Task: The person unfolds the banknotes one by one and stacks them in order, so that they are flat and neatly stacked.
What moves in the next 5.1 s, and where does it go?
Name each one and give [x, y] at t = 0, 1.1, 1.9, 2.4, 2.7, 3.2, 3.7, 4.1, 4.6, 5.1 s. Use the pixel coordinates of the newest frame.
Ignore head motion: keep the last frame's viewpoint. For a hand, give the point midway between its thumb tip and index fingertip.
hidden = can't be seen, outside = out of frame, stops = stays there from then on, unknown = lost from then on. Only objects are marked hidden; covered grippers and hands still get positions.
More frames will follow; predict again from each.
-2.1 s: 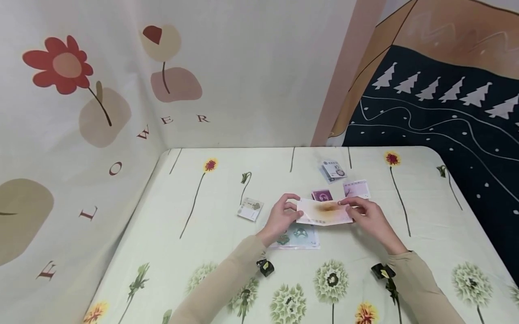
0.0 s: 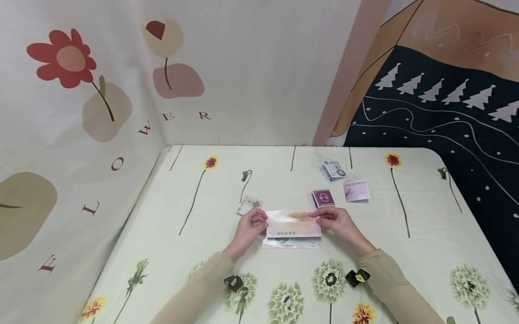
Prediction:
orange-pink 20 banknote: [294, 224] [290, 232] [292, 237] [299, 250] stops
left hand: [260, 222] [259, 228] [262, 229] [271, 223] [279, 218] [295, 210] [312, 208] [322, 202] [322, 191] [322, 185]
right hand: [308, 219] [304, 226] [301, 230] [315, 218] [330, 202] [337, 185] [337, 175] [332, 168] [330, 174] [332, 175]

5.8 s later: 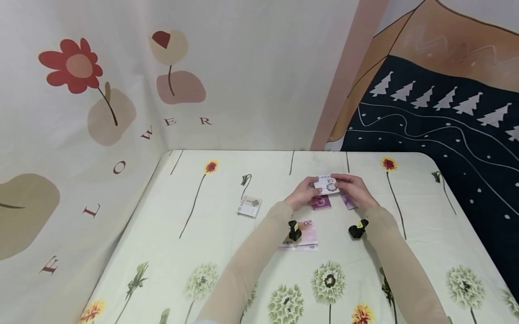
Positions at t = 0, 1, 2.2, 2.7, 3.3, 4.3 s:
blue 10 banknote: [326, 185] [322, 189] [315, 192] [308, 199] [304, 201] [299, 207]
left hand: [314, 185] [307, 187] [307, 189] [296, 193] [280, 196] [272, 204]
right hand: [327, 180] [325, 186] [308, 188] [308, 192] [313, 194] [309, 203]

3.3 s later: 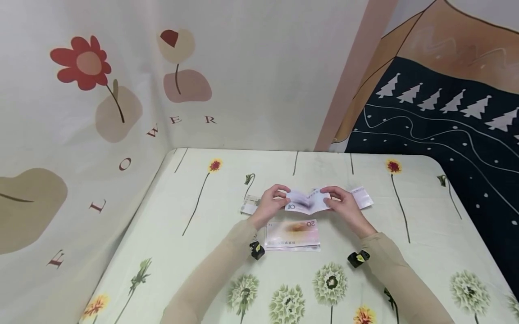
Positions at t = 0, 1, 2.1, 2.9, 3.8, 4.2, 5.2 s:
blue 10 banknote: [308, 202] [303, 208] [292, 225] [292, 230] [296, 235] [295, 235] [293, 240]
left hand: [283, 196] [275, 204] [264, 220] [262, 229] [265, 232] [266, 231] [287, 230]
right hand: [317, 195] [312, 204] [302, 219] [300, 229] [301, 232] [301, 231] [347, 204]

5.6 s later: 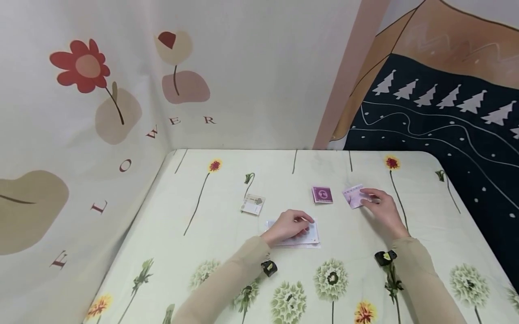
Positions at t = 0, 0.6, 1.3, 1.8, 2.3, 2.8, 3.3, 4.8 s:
light purple 5 banknote: [355, 196] [356, 197] [356, 198] [356, 198] [354, 203] [348, 205] [341, 203] [318, 205]
left hand: [304, 225] [327, 213] [343, 202] [345, 196] [344, 200] [336, 202] [326, 202] [309, 199]
right hand: [357, 196] [357, 195] [357, 196] [357, 196] [350, 200] [349, 201] [346, 201] [316, 202]

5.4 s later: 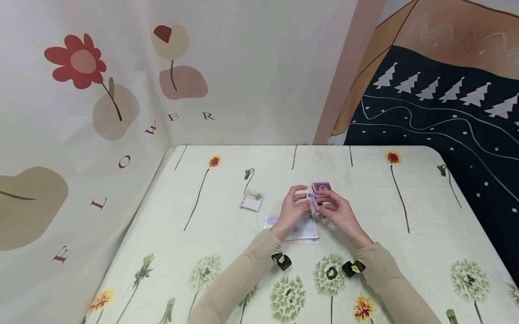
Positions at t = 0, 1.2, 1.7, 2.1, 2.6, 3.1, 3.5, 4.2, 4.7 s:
light purple 5 banknote: [312, 202] [307, 206] [302, 206] [299, 209] [297, 214] [292, 220] [291, 222] stops
left hand: [302, 196] [282, 201] [277, 205] [273, 208] [270, 211] [266, 218] [265, 220] stops
right hand: [309, 201] [318, 203] [317, 204] [313, 206] [310, 210] [305, 217] [304, 218] [302, 222] [301, 224]

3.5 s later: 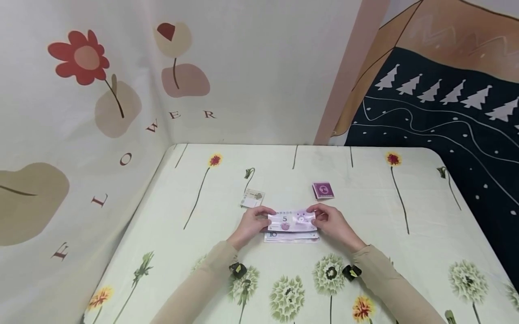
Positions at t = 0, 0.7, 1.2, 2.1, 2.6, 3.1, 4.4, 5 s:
left hand: [266, 220] [265, 222] [264, 223] [263, 223] [257, 216] [239, 205] [242, 197] [246, 195]
right hand: [304, 218] [303, 222] [302, 223] [300, 224] [293, 220] [278, 213] [254, 202] [255, 204]

